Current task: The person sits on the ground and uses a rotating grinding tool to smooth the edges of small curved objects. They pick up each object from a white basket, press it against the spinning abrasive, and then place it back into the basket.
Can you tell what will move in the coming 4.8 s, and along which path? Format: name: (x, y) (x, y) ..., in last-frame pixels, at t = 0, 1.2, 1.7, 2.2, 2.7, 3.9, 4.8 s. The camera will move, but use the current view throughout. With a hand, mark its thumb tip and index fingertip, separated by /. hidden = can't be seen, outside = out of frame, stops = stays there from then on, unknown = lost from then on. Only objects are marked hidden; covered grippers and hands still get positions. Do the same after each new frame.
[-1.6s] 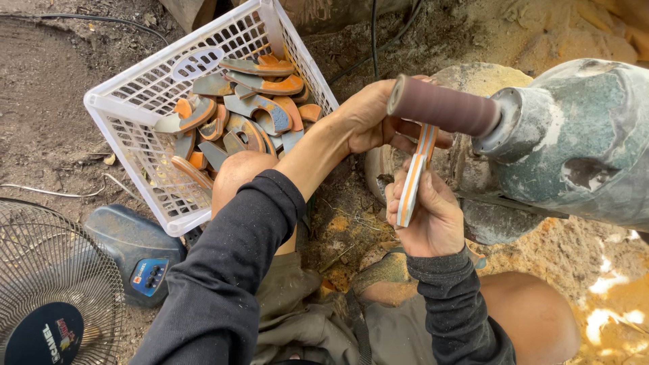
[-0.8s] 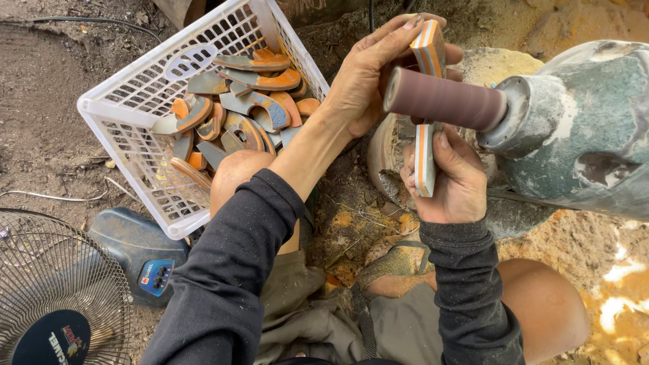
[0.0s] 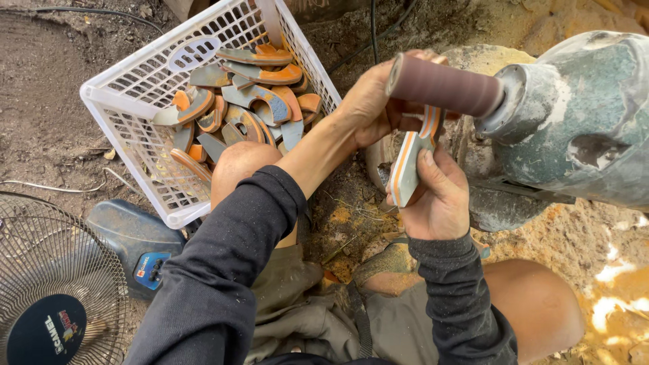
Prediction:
curved orange and grey layered piece: (419, 144) (418, 159) (433, 120) (420, 134) (443, 119) (411, 136) (420, 147)
left hand: (420, 56)/(440, 60) (422, 80)/(445, 99) (427, 59)/(445, 46) (418, 85)/(423, 73) (424, 61)/(436, 54) (413, 102)/(425, 97) (411, 120)/(429, 109)
right hand: (430, 152)/(412, 138) (423, 175)/(409, 154) (440, 143)/(408, 127) (411, 171)/(415, 169) (437, 136)/(447, 146) (390, 167)/(395, 155) (390, 179)/(397, 164)

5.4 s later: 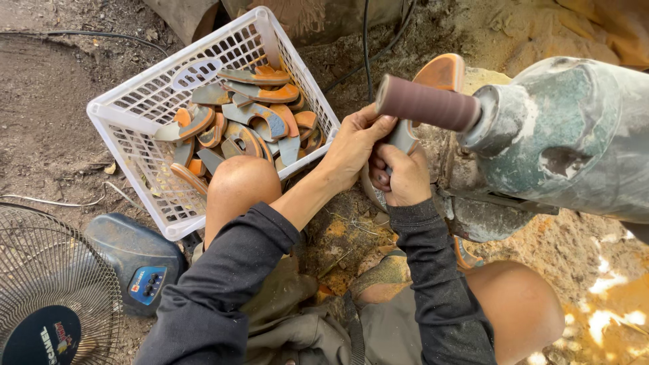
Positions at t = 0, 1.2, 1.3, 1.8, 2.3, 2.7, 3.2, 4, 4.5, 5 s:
curved orange and grey layered piece: (416, 114) (445, 85) (444, 83) (424, 105) (406, 79) (412, 78) (419, 78) (387, 141) (398, 141) (409, 138)
left hand: (392, 116)/(405, 111) (406, 98)/(418, 86) (403, 103)/(414, 92) (395, 108)/(406, 98) (399, 109)/(408, 86) (404, 101)/(411, 80) (406, 113)/(417, 103) (358, 117)/(362, 116) (363, 101)/(370, 91) (406, 106)/(415, 90)
right hand: (380, 146)/(382, 153) (386, 127)/(388, 135) (385, 128)/(388, 136) (377, 142)/(378, 142) (395, 134)/(396, 135) (400, 132)/(400, 124) (400, 138)/(400, 141) (427, 162)/(422, 157) (412, 183)/(403, 162) (385, 148)/(381, 158)

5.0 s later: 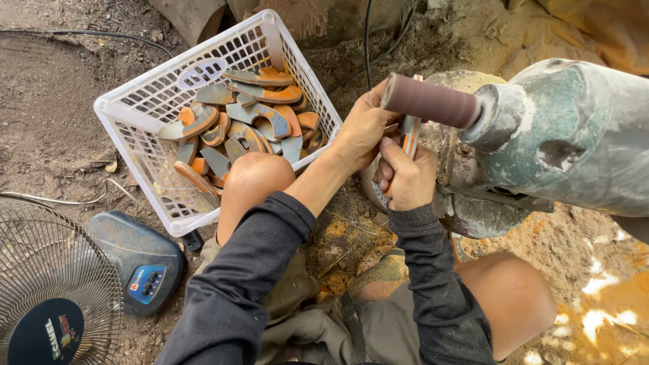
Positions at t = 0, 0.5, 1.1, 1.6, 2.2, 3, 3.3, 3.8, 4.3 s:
curved orange and grey layered piece: (411, 134) (417, 128) (406, 140) (410, 146) (415, 127) (410, 151) (409, 154) (419, 121) (414, 135)
left hand: (408, 103)/(416, 88) (420, 86)/(424, 70) (409, 101)/(421, 89) (407, 109)/(419, 100) (418, 85)/(424, 72) (408, 114)/(420, 108) (404, 127)/(420, 118) (413, 78)/(424, 70) (411, 100)/(423, 96)
right hand: (387, 143)/(383, 153) (393, 126)/(391, 140) (384, 140)/(383, 158) (386, 155)/(386, 171) (391, 131)/(389, 146) (384, 164)/(385, 180) (383, 176)/(382, 195) (403, 135)/(408, 150) (399, 155)/(404, 168)

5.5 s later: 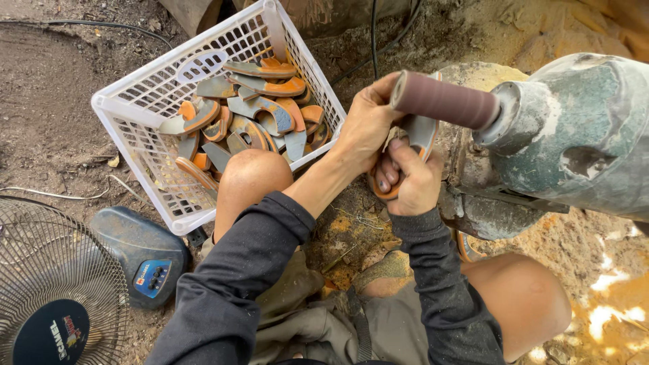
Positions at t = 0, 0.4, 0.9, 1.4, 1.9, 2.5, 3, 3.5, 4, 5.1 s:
curved orange and grey layered piece: (417, 142) (400, 177) (414, 169) (422, 137) (416, 151) (412, 178) (436, 187) (442, 161) (448, 136) (425, 172)
left hand: (415, 100)/(421, 80) (404, 137)/(411, 124) (416, 113)/(429, 121) (423, 81)/(434, 70) (422, 97)/(435, 95) (418, 128)/(437, 115) (432, 137)/(454, 129) (435, 110)/(443, 113) (432, 82)/(444, 75) (425, 124)/(431, 113)
right hand: (398, 143)/(399, 152) (402, 180)/(404, 166) (427, 147)/(406, 143) (440, 114)/(415, 111) (433, 129)/(411, 125) (435, 159)/(405, 160) (453, 171)/(434, 174) (462, 136)/(446, 129) (463, 118)/(450, 117) (444, 153)/(412, 151)

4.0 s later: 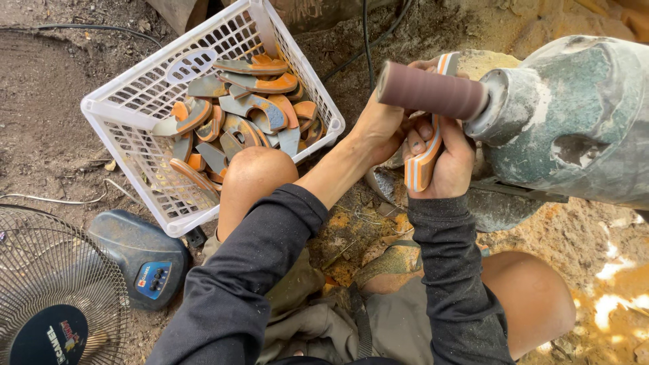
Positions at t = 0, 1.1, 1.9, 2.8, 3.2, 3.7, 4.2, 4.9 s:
curved orange and grey layered piece: (434, 132) (411, 171) (408, 150) (418, 252) (449, 225) (455, 246) stops
curved orange and grey piece with dark face: (259, 103) (259, 103) (259, 103) (259, 103) (259, 103) (281, 84) (395, 170) (399, 158)
left hand: (417, 78)/(430, 70) (409, 120)/(416, 108) (412, 103)/(418, 96) (319, 107)/(320, 100) (282, 106)/(292, 100) (284, 87)/(287, 65) (396, 136)/(404, 128) (397, 129)/(418, 117)
right hand: (448, 113)/(435, 112) (430, 149)/(398, 149) (431, 133)/(400, 135) (430, 258)/(430, 241) (433, 249)/(445, 234) (356, 242)/(353, 217) (369, 194)/(377, 191) (371, 172)/(369, 175)

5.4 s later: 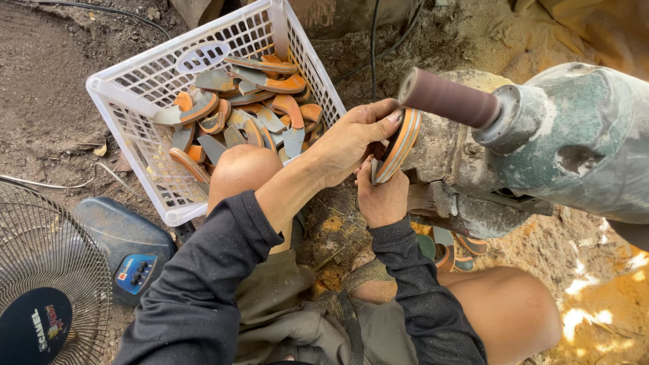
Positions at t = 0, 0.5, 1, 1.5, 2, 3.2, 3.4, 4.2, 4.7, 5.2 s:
curved orange and grey piece with dark face: (399, 146) (408, 149) (417, 150) (419, 144) (432, 97) (413, 147) (414, 151) (419, 153) (419, 144) (426, 119)
left hand: (398, 115)/(418, 114) (410, 122)/(428, 118) (418, 122)/(435, 117) (418, 107)/(428, 117) (423, 67)/(431, 73) (413, 108)/(426, 112) (411, 116)/(426, 113) (427, 126)/(435, 119) (422, 111)/(432, 114) (422, 75)/(432, 80)
right hand: (365, 159)/(362, 162) (377, 167)/(375, 167) (384, 173)/(379, 171) (391, 180)/(386, 184) (405, 141)/(399, 148) (384, 171)/(386, 175) (383, 175)/(385, 180) (356, 155)/(371, 132) (366, 163)/(361, 156) (389, 147)/(383, 155)

